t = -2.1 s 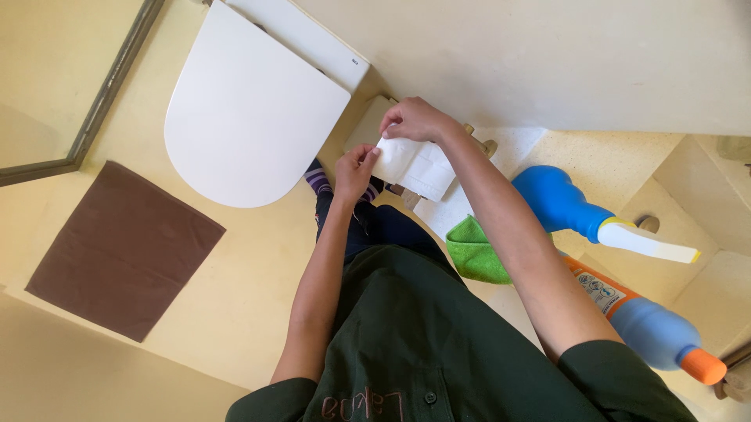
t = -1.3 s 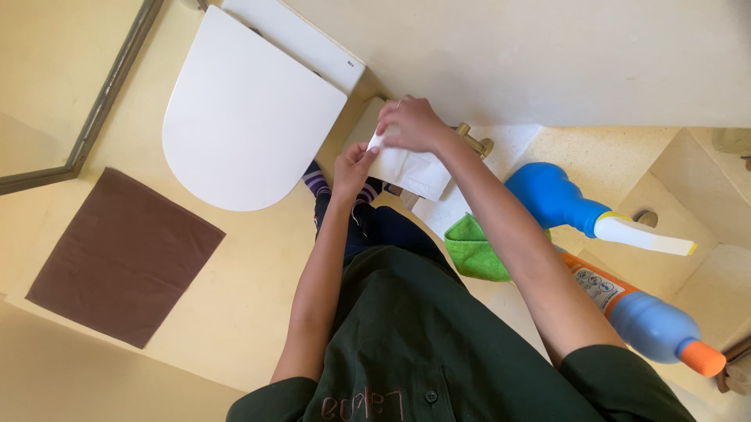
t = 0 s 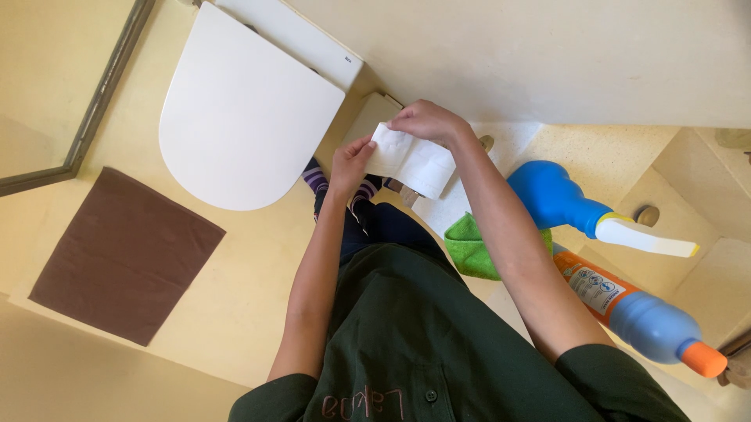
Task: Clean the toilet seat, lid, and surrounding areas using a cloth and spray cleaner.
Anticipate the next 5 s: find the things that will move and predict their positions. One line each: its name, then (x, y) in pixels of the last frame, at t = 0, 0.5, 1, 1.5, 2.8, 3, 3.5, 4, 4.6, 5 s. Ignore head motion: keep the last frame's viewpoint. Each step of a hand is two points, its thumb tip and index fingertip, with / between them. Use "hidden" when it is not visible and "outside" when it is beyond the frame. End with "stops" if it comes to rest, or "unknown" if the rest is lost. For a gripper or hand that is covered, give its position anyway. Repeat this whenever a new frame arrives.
left hand: (372, 143)/(378, 137) (370, 131)/(373, 135) (377, 128)/(378, 138) (376, 129)/(382, 143) (371, 156)/(372, 147) (378, 146)/(378, 142) (373, 148)/(371, 142) (372, 148)/(372, 148) (369, 146)/(370, 151) (376, 152)/(367, 139)
right hand: (393, 128)/(392, 131) (382, 131)/(381, 127) (380, 128)/(382, 122) (378, 118)/(381, 122) (378, 125)/(380, 124) (379, 124)/(379, 117) (383, 150)/(387, 141) (391, 145)/(391, 139) (377, 150)/(380, 143) (379, 148)/(381, 145)

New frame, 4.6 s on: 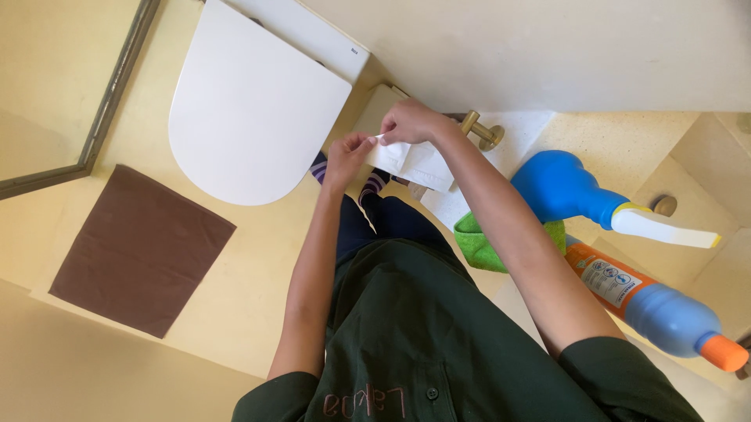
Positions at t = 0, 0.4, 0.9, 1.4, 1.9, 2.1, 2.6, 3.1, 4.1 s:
left hand: (376, 141)/(376, 146) (383, 147)/(373, 134) stops
right hand: (384, 145)/(386, 138) (385, 143)/(387, 139) (386, 137)/(382, 134) (390, 137)/(383, 128) (397, 148)/(394, 142) (398, 145)/(399, 141) (413, 148)/(401, 137) (393, 146)/(391, 137) (385, 146)/(385, 143)

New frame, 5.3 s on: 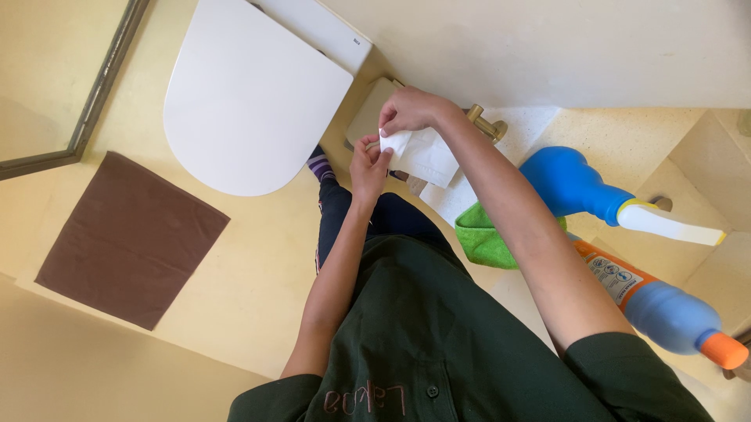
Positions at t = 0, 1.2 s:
left hand: (388, 149)/(377, 138) (394, 155)/(392, 151)
right hand: (386, 136)/(382, 131) (380, 108)/(382, 117)

